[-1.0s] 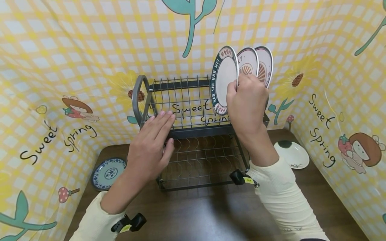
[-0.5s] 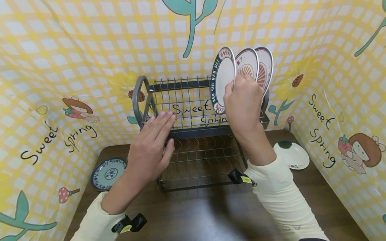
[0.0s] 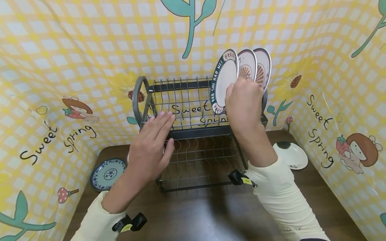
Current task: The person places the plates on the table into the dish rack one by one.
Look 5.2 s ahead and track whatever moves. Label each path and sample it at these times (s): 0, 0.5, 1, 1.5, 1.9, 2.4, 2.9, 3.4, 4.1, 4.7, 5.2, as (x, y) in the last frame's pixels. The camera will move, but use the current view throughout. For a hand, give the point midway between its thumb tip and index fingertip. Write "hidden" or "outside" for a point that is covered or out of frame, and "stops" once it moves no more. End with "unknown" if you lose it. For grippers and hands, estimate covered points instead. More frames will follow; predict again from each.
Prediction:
left hand: (168, 127) (167, 127) (167, 127) (168, 127) (168, 127) (168, 127) (144, 129) (121, 161) (128, 170) (131, 167) (131, 167)
right hand: (229, 85) (226, 86) (228, 86) (233, 91) (249, 112) (251, 122) stops

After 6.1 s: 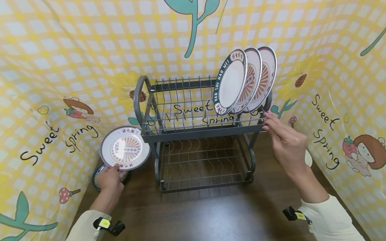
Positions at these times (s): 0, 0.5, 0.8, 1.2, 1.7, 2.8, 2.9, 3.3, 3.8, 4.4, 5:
white plate with orange sunburst: (125, 148) (107, 143) (101, 142) (98, 144) (123, 146) (185, 149) (184, 149) (185, 152) (212, 113) (237, 63) (220, 58)
left hand: (111, 163) (88, 158) (81, 154) (74, 149) (96, 145) (151, 144) (152, 144) (152, 143) (151, 134) (160, 128) (158, 127)
right hand: (256, 123) (256, 123) (256, 123) (256, 124) (259, 122) (206, 147) (207, 148) (207, 152) (238, 134) (252, 106) (232, 83)

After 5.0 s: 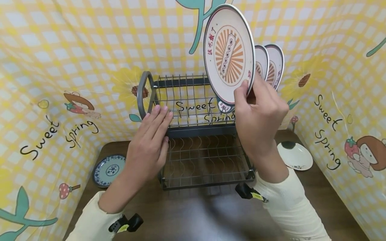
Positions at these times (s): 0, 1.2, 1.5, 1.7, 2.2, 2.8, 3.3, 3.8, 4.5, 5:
white plate with orange sunburst: (229, 55) (220, 75) (218, 79) (218, 79) (218, 79) (221, 80) stops
right hand: (240, 80) (225, 87) (220, 83) (220, 84) (220, 82) (224, 85) (229, 76) (225, 82) (267, 126) (277, 138)

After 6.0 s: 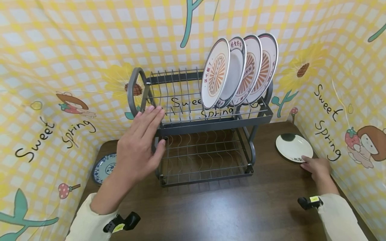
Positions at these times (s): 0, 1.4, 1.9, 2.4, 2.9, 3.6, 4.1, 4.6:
small cream plate with dark green patch: (294, 148) (299, 139) (310, 122) (329, 105) (349, 73) (340, 36) (298, 33) (253, 46)
right hand: (295, 159) (305, 146) (313, 132) (327, 122) (345, 102) (345, 81) (302, 82) unknown

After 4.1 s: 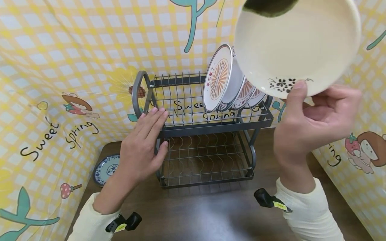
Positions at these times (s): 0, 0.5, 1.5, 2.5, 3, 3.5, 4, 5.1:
small cream plate with dark green patch: (297, 40) (257, 51) (201, 66) (196, 77) (199, 78) (203, 79) (202, 82) (203, 85)

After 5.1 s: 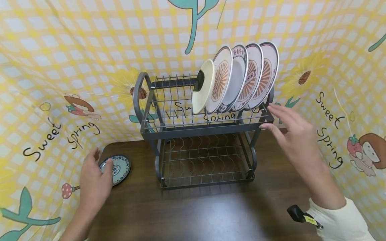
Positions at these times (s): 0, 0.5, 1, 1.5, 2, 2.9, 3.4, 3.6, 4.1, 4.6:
small blue floral plate: (116, 170) (116, 170) (115, 170) (115, 170) (114, 171) (98, 161) (95, 156) (93, 152) (99, 145) (98, 141)
left hand: (99, 151) (92, 169) unknown

